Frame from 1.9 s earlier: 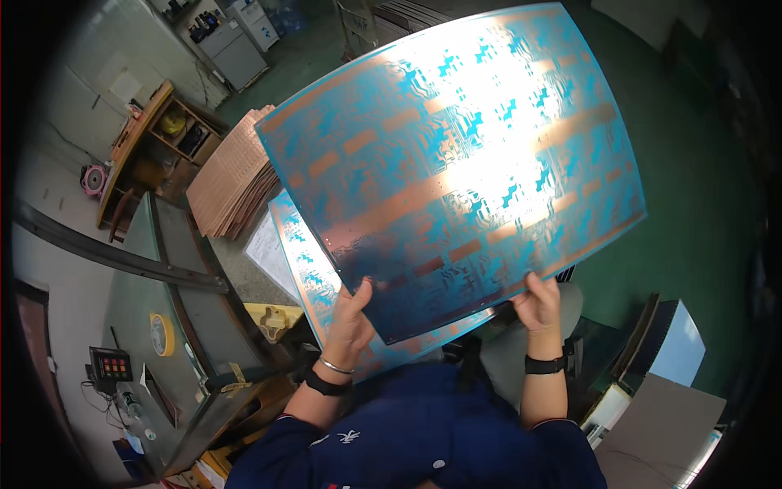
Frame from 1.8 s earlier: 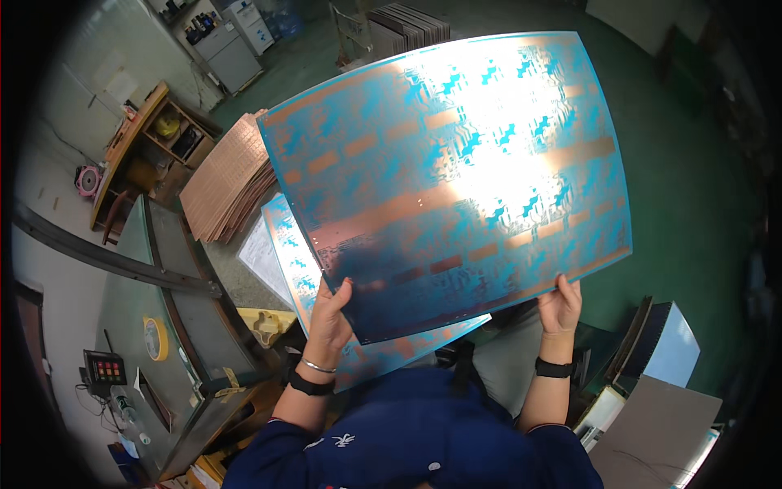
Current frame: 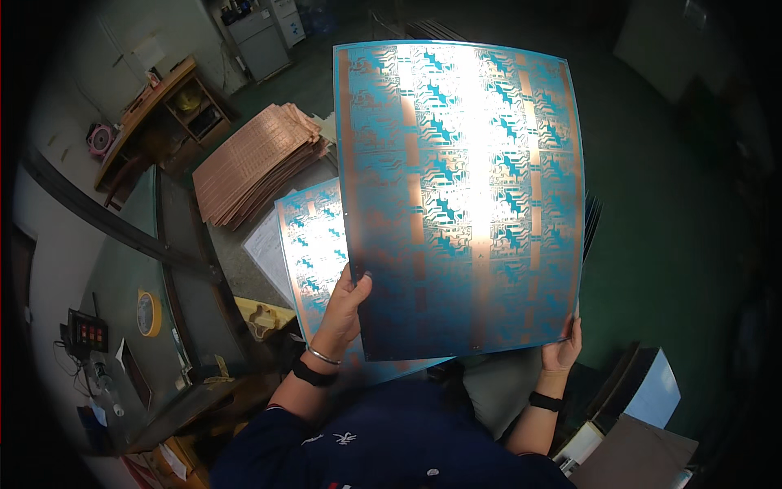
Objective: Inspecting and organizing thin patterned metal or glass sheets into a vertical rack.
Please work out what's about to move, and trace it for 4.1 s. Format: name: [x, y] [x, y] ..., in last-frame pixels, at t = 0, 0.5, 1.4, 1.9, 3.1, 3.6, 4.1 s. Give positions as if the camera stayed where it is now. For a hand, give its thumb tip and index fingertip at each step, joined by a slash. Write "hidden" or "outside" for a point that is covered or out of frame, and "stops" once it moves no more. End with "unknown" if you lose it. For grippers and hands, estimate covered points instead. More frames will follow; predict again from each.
blue and copper patterned circuit sheet: [462, 199] [476, 218] [592, 245] [583, 247] [549, 238] [551, 242] [565, 223]
left hand: [370, 277]/[372, 254] [362, 274]/[366, 252] [399, 300]/[407, 290] [399, 300]/[405, 292] [397, 305]/[402, 298] [391, 302]/[398, 299] [405, 303]/[414, 298]
right hand: [576, 317]/[566, 297] [553, 349]/[547, 338] [581, 299]/[592, 287] [576, 287]/[590, 273] [520, 273]/[537, 268] [526, 274]/[531, 275] [571, 250]/[577, 253]

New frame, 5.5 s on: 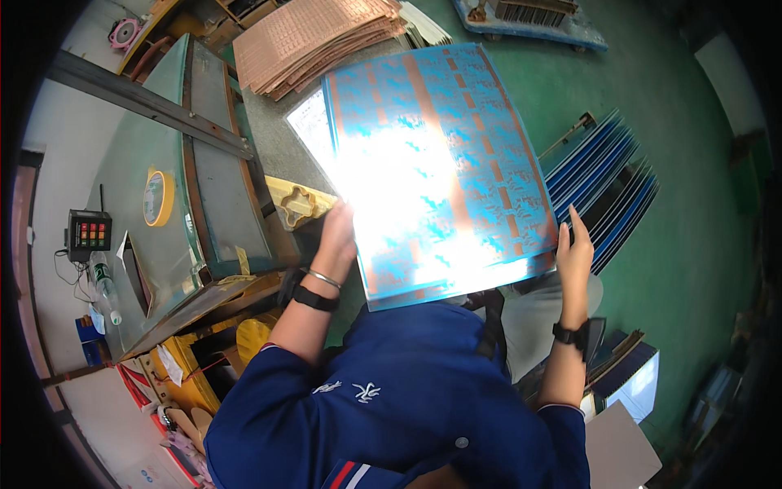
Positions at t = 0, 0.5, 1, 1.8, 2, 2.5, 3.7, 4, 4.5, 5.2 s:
blue and copper patterned circuit sheet: [437, 177] [430, 170] [429, 169] [435, 172] [443, 173] [453, 168] [637, 213] [625, 210] stops
left hand: [354, 194]/[366, 191] [337, 210]/[333, 219] [335, 210]/[328, 220] [337, 200]/[350, 206] [332, 208]/[339, 217] [332, 200]/[341, 217] [339, 181]/[357, 173] [398, 190]/[410, 181] [421, 205]/[432, 198] [342, 215]/[339, 192]
right hand: [565, 225]/[572, 207] [522, 259]/[535, 239] [519, 259]/[530, 241] [555, 245]/[544, 236] [570, 247]/[558, 234] [579, 268]/[563, 256] [627, 256]/[637, 250] [619, 251]/[629, 244] [619, 250]/[631, 244] [620, 247]/[635, 240]

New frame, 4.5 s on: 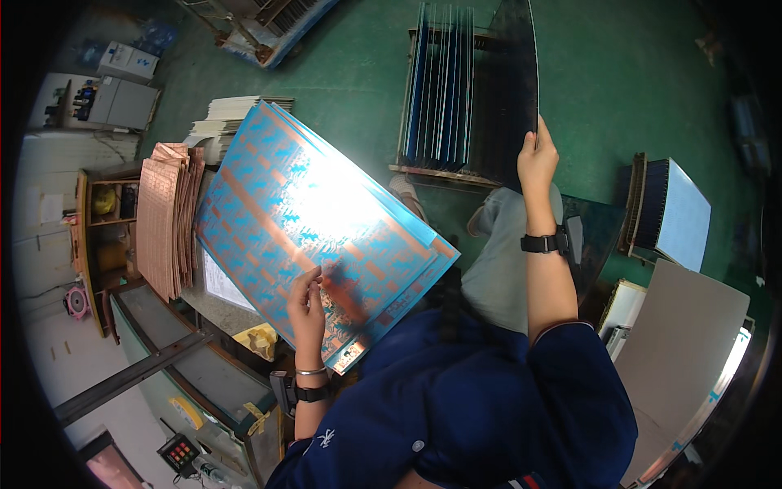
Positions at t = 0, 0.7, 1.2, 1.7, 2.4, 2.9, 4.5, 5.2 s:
blue and copper patterned circuit sheet: [314, 232] [314, 232] [306, 231] [311, 244] [362, 196] [334, 147] [619, 73] [511, 84]
left hand: [314, 283]/[318, 269] [293, 320]/[277, 307] [288, 328]/[269, 322] [273, 324]/[280, 324] [244, 321]/[258, 287] [275, 308]/[267, 288] [224, 383]/[223, 365] [434, 107]/[436, 103]
right hand: [531, 132]/[537, 114] [531, 125]/[541, 103] [510, 112]/[513, 90] [415, 204]/[407, 190] [504, 188]/[481, 170] [517, 200]/[507, 165] [652, 190]/[658, 167] [524, 134]/[532, 109]

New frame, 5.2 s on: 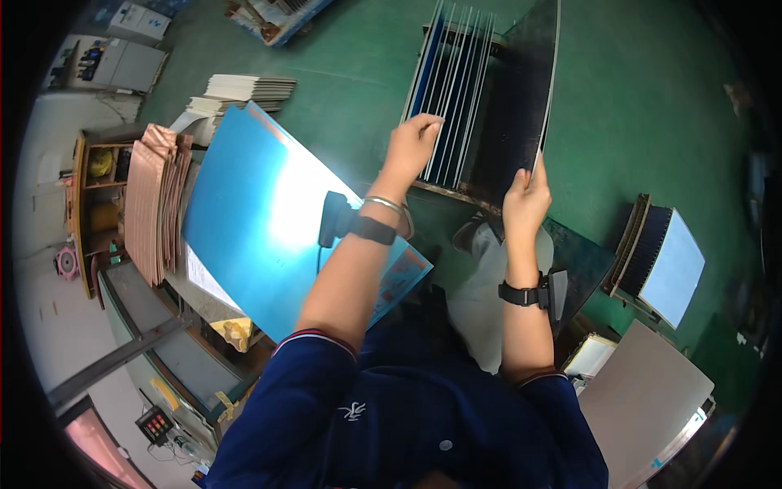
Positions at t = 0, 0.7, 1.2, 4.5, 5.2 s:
blue and copper patterned circuit sheet: [523, 108] [523, 96] [516, 89] [655, 166] [517, 98]
left hand: [433, 125]/[436, 119] [458, 155]/[468, 138] [458, 157]/[464, 147] [411, 155]/[420, 147] [454, 147]/[458, 145]
right hand: [524, 170]/[538, 145] [521, 171]/[542, 140] [512, 149]/[532, 113] [622, 254]/[628, 236] [515, 171]/[531, 145]

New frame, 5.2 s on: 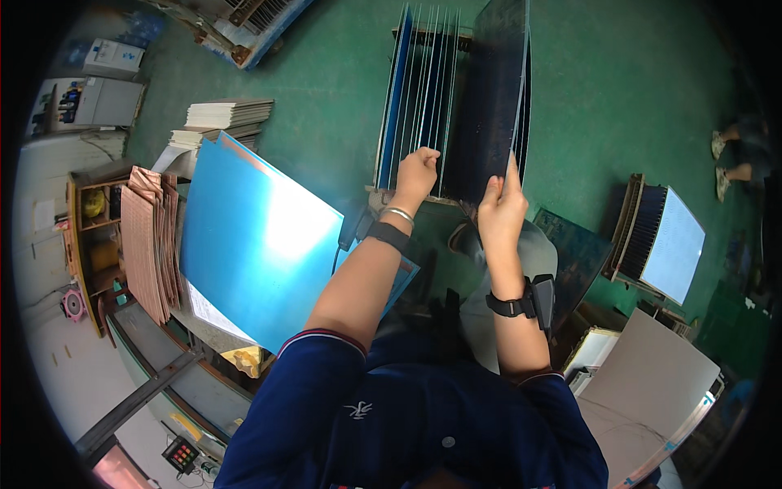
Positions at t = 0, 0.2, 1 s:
left hand: [433, 159]/[437, 155] [443, 162]/[448, 156] [446, 177]/[445, 142]
right hand: [496, 181]/[510, 152] [488, 181]/[501, 152] [480, 175]/[504, 135]

